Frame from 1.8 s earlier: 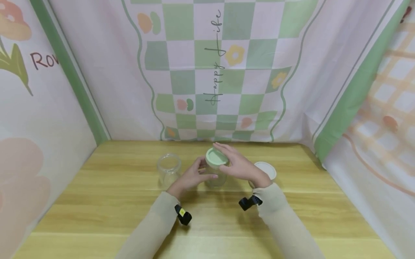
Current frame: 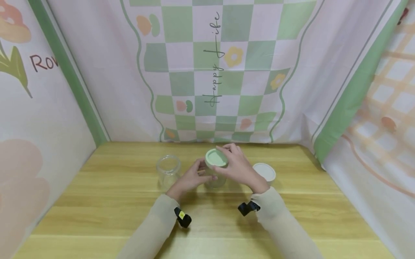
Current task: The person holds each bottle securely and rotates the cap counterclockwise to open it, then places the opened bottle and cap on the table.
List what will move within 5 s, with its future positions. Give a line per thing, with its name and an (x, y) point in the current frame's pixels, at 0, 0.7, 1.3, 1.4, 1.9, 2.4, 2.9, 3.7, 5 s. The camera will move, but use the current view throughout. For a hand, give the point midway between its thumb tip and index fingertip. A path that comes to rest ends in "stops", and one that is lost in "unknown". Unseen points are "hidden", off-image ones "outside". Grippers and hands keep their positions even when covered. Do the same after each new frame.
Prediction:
green jar lid: (217, 158) (217, 159) (217, 158) (217, 158) (217, 159) (219, 155) (221, 164) (222, 176) (217, 208)
right hand: (223, 157) (224, 157) (221, 156) (220, 156) (220, 157) (221, 155) (222, 163) (225, 177) (225, 208)

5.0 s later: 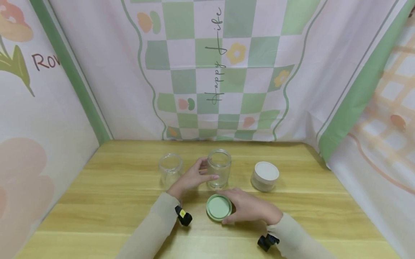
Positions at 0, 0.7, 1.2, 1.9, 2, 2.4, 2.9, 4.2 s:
left hand: (223, 166) (223, 166) (222, 162) (229, 150) (234, 150) (259, 156) (270, 167) (270, 177)
right hand: (227, 207) (227, 203) (233, 188) (247, 172) (251, 171) (269, 167) (276, 168) (270, 168)

